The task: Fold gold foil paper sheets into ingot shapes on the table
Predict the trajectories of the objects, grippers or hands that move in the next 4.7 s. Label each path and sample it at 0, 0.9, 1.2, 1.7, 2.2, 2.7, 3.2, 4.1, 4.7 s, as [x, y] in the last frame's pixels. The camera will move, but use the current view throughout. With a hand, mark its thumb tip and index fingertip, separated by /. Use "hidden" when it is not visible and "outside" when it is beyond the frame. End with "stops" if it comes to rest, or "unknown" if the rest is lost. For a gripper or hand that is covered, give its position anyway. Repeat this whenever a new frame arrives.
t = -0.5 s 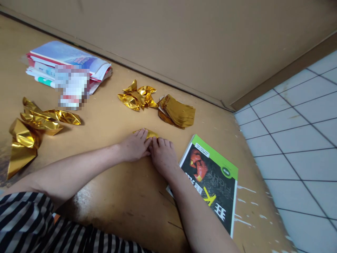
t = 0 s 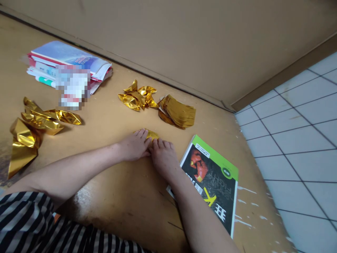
left hand: [150, 153]/[150, 137] [143, 151]/[141, 132] [148, 157]/[151, 139] [149, 157]/[151, 138] [148, 157]/[151, 138] [148, 158]/[151, 139] [148, 158]/[151, 139] [148, 158]/[152, 140] [143, 155]/[148, 138]
right hand: [150, 147]/[153, 141] [150, 148]/[153, 140] [150, 148]/[152, 141] [147, 147]/[146, 137] [145, 149]/[149, 138] [149, 150]/[152, 141] [149, 150]/[154, 144] [146, 150]/[148, 140] [148, 151]/[149, 141]

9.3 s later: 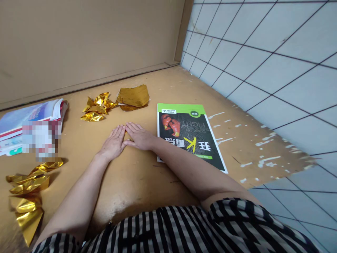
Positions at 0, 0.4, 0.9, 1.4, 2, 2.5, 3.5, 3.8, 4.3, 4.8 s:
left hand: [128, 140]/[125, 128] [120, 135]/[120, 128] [119, 134]/[120, 127] [128, 140]/[127, 130] [125, 141]/[125, 131] [118, 139]/[121, 133] [115, 135]/[121, 136] [114, 134]/[122, 135] [116, 135]/[121, 133] [116, 134]/[121, 132]
right hand: [121, 142]/[122, 127] [130, 132]/[128, 126] [124, 142]/[121, 130] [130, 138]/[126, 129] [126, 140]/[122, 131] [137, 135]/[134, 132] [134, 130]/[134, 133] [134, 130]/[134, 132] stops

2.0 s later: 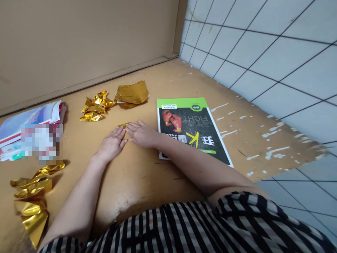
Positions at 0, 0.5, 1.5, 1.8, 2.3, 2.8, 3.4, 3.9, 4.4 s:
left hand: [126, 140]/[125, 130] [119, 138]/[121, 133] [116, 135]/[121, 135] [115, 134]/[122, 134] [116, 135]/[122, 132] [116, 133]/[121, 131] [112, 127]/[117, 126] stops
right hand: [127, 139]/[122, 130] [137, 133]/[134, 131] [135, 129]/[135, 131] [134, 128]/[135, 130] [134, 127]/[134, 129] [134, 126]/[133, 128] [130, 122]/[128, 122] [130, 126]/[130, 126] [134, 125]/[132, 126]

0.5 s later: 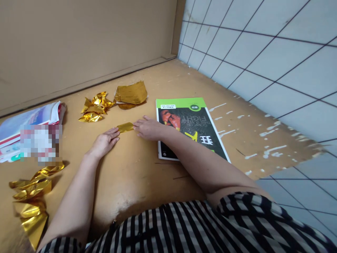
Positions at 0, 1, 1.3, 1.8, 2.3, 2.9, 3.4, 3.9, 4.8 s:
left hand: [118, 138]/[121, 133] [115, 135]/[121, 135] [114, 134]/[121, 134] [116, 135]/[121, 132] [116, 134]/[121, 131] [112, 127]/[117, 126] [113, 130]/[119, 128] [113, 129]/[118, 128] [120, 137]/[124, 133]
right hand: [137, 133]/[134, 131] [134, 129]/[134, 131] [134, 129]/[134, 130] [133, 128]/[134, 129] [133, 127]/[133, 128] [130, 122]/[127, 123] [130, 126]/[129, 126] [134, 125]/[132, 126] [135, 129]/[134, 129]

